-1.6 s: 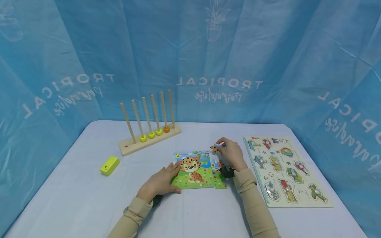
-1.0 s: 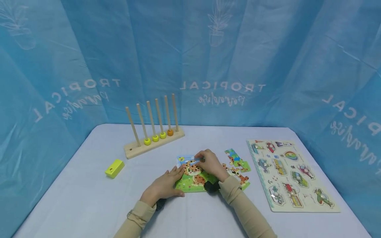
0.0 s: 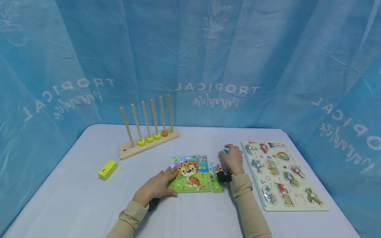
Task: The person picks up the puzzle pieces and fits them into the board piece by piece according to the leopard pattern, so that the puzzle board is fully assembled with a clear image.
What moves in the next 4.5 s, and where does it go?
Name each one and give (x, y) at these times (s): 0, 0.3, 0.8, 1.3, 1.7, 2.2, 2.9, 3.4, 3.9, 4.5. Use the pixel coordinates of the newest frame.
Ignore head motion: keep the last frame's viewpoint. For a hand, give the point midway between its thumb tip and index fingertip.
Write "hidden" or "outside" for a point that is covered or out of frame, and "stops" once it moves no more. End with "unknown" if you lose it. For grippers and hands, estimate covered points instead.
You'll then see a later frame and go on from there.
jigsaw piece with sky and leaves: (225, 152) (226, 153) (213, 154) (201, 159) stops
blue and green jigsaw piece: (234, 166) (234, 166) (234, 166) (234, 166) (234, 166) (234, 166) (234, 166) (235, 165) (207, 169) (202, 169)
right hand: (217, 149) (220, 150) (209, 149) (195, 159) (195, 159) (214, 150) (227, 163) (228, 164) (204, 163) (197, 167)

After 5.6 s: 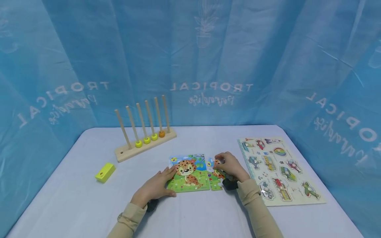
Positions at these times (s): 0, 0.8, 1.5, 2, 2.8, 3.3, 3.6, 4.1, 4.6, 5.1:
jigsaw piece with yellow bird: (213, 163) (201, 155) (176, 161) stops
jigsaw piece with leopard cheek: (218, 175) (218, 175) (218, 175) (217, 175) (217, 175) (216, 172) (213, 161) (189, 170) (179, 171) (177, 172)
right hand: (210, 162) (195, 152) (172, 161) (180, 156) (210, 174) (210, 174) (209, 162) (185, 166) (176, 169) (190, 161)

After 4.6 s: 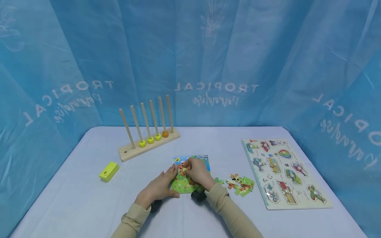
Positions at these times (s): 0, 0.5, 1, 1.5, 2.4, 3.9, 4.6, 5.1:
jigsaw piece with leopard face: (235, 178) (235, 178) (235, 178) (230, 173) (216, 161) (191, 171) stops
right hand: (180, 169) (193, 162) (229, 171) (225, 170) (213, 162) (187, 172) stops

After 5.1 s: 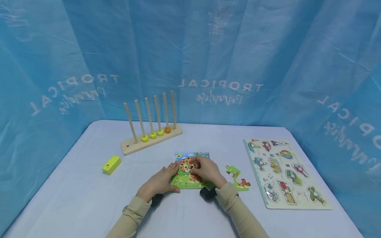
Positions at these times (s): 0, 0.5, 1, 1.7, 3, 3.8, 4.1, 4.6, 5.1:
green jigsaw piece with leopard tail: (233, 171) (233, 171) (233, 171) (224, 168) (206, 181) stops
green grass jigsaw piece: (221, 184) (221, 184) (221, 184) (221, 184) hidden (221, 184) (223, 183) (224, 174) (202, 173)
right hand: (186, 166) (188, 166) (229, 164) (220, 166) (198, 173) (217, 181) (218, 182) (219, 175) (196, 168)

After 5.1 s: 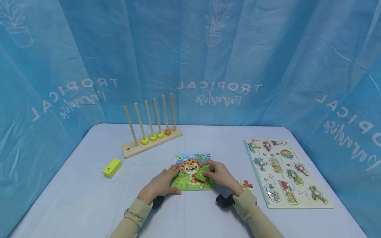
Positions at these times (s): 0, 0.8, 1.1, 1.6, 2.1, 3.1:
green grass jigsaw piece: (202, 174) (183, 183) stops
jigsaw piece with leopard paws: (245, 185) (245, 185) (245, 185) (245, 185) (237, 181) (196, 179)
right hand: (197, 169) (176, 174) (178, 172) (226, 170) (233, 180) (190, 176)

